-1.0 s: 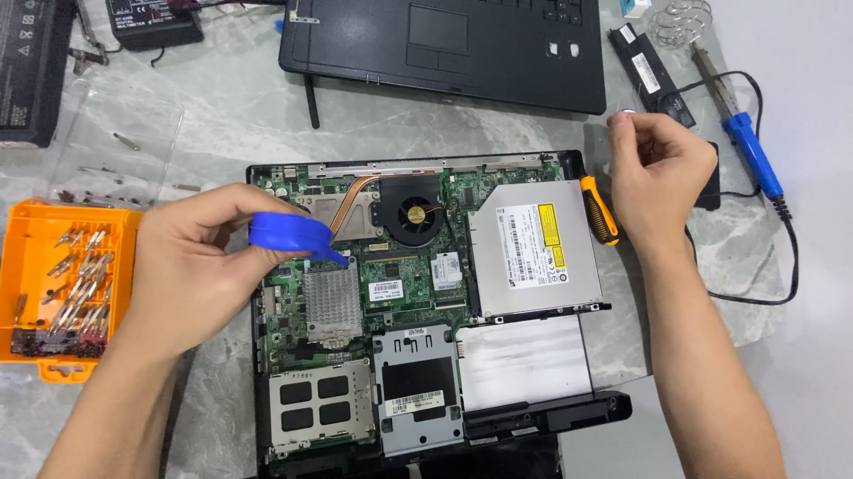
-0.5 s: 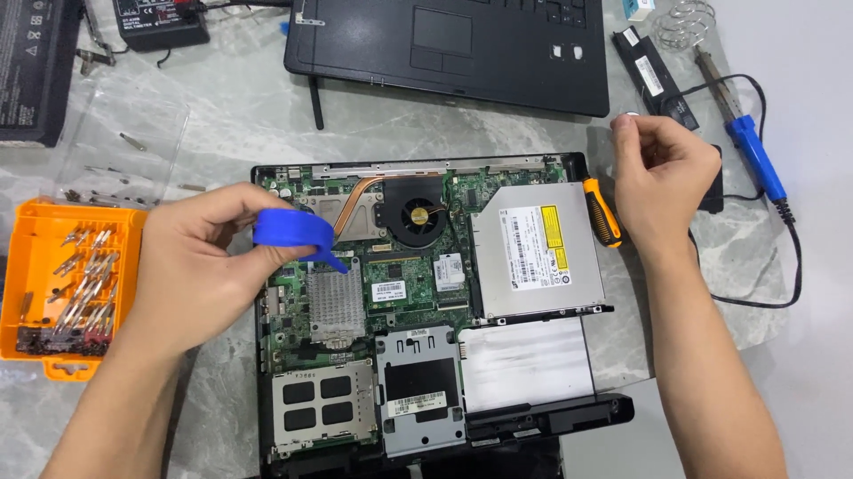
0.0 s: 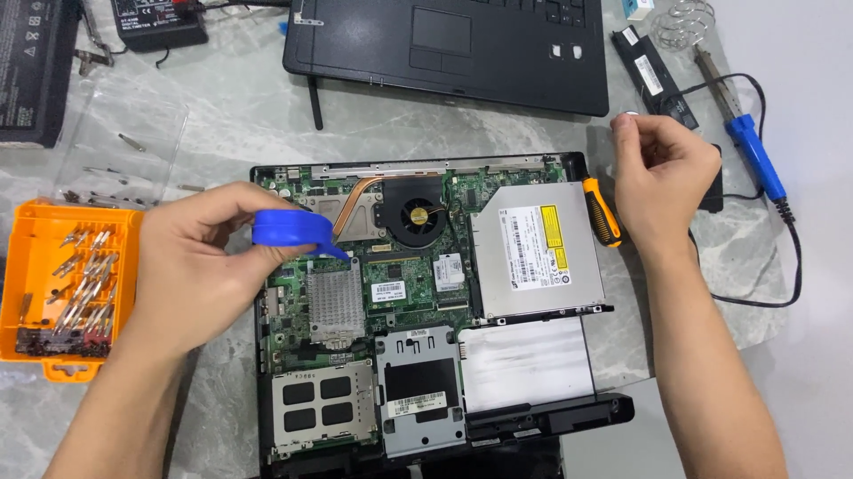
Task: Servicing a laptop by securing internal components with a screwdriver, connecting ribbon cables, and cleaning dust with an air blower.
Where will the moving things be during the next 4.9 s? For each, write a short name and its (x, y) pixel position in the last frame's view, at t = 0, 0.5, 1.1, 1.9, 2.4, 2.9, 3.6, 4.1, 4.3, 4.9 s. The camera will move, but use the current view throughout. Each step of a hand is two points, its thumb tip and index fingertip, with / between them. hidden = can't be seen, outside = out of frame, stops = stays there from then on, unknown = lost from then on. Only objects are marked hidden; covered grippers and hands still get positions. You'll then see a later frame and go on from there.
blue rubber air blower: (292, 229) (279, 213) (262, 200) (222, 163) (269, 200) (248, 183) (231, 168) (250, 190) (249, 193) (239, 175)
left hand: (317, 240)/(304, 221) (304, 224)/(290, 204) (286, 210)/(267, 187) (249, 176)/(214, 145) (297, 215)/(272, 173) (279, 191)/(246, 166) (273, 187)/(227, 142) (282, 196)/(249, 171) (282, 198)/(258, 178) (271, 189)/(233, 145)

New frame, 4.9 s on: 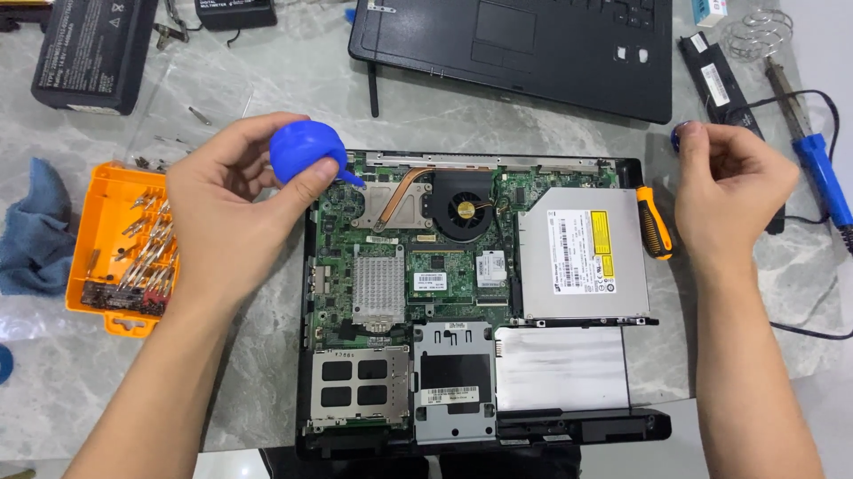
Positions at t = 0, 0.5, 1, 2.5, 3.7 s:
blue rubber air blower: (308, 153) (313, 163) (257, 133) (306, 175) (285, 197)
left hand: (336, 169)/(306, 124) (341, 176)/(312, 137) (288, 134)/(253, 113) (331, 189)/(303, 149) (309, 202)/(302, 182)
right hand: (692, 124)/(682, 135) (692, 125)/(680, 134) (691, 126)/(679, 134) (702, 123)/(684, 141) outside

